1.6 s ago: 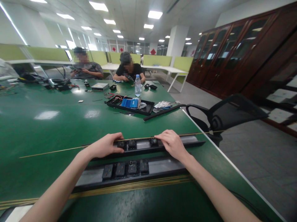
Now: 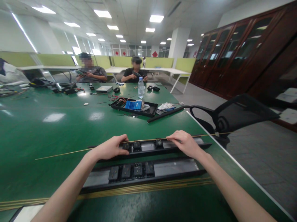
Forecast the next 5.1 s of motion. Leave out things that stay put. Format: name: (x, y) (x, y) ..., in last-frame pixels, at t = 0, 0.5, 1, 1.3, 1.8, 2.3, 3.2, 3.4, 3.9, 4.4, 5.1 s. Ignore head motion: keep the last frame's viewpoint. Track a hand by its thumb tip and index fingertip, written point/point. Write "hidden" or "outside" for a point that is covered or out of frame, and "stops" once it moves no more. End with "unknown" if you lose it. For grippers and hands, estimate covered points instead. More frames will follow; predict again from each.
left hand: (129, 152)/(127, 146) (129, 152)/(127, 146) (129, 152)/(127, 146) (129, 152)/(127, 146) (129, 152)/(127, 146) (128, 152)/(127, 146) (128, 152)/(127, 146) (129, 152)/(127, 145) (128, 153)/(129, 144) (129, 153)/(129, 144) (128, 153)/(133, 140)
right hand: (172, 139)/(167, 139) (175, 138)/(172, 139) (180, 137)/(177, 139) (183, 136)/(181, 139) (187, 137)/(185, 139) (191, 136)/(189, 138) (197, 135)/(194, 133) (197, 133)/(194, 132) (195, 133)/(193, 132) (170, 142)/(162, 134) (167, 140)/(159, 139)

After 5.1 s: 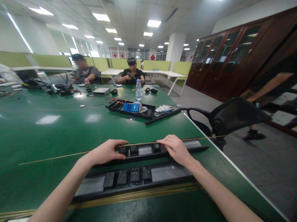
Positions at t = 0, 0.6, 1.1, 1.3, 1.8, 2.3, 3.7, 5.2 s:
right hand: (165, 144)/(156, 143) (166, 143)/(158, 142) (169, 141)/(164, 142) (172, 141)/(168, 141) (179, 141)/(176, 142) (182, 141)/(180, 142) (185, 140)/(183, 141) (195, 132)/(192, 131)

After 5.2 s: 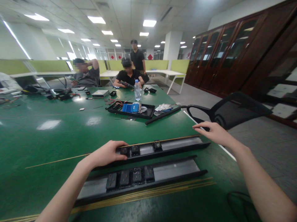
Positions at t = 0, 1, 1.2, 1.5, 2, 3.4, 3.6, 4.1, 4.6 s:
right hand: (195, 129)/(193, 128) (197, 128)/(194, 128) (197, 127)/(194, 127) (194, 127)/(191, 126) (182, 135)/(178, 133) (167, 143)/(160, 142) stops

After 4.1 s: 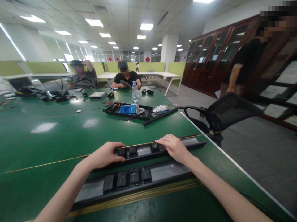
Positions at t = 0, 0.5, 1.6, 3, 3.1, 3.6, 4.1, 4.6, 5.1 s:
right hand: (165, 144)/(155, 142) (165, 144)/(155, 142) (168, 142)/(159, 142) (171, 141)/(165, 143) (171, 141)/(165, 143) (172, 141)/(165, 142) (172, 140)/(168, 142) (177, 139)/(175, 141) (180, 138)/(179, 140)

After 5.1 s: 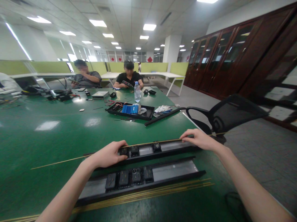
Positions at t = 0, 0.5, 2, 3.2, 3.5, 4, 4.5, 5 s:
right hand: (183, 139)/(181, 140) (188, 137)/(187, 139) (173, 141)/(166, 137) (166, 142)/(161, 143) stops

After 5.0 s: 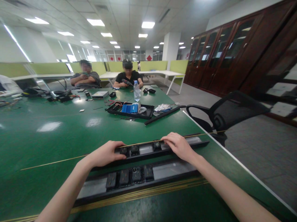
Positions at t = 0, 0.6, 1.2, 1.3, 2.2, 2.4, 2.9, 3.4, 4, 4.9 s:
left hand: (126, 156)/(127, 151) (126, 157)/(130, 146) stops
right hand: (166, 141)/(162, 141) (169, 140)/(165, 140) (173, 138)/(170, 139) (174, 138)/(171, 139) (184, 137)/(182, 138) (185, 137)/(182, 138) (186, 136)/(185, 138) (192, 132)/(187, 132) (189, 132)/(185, 131) (186, 133)/(182, 133)

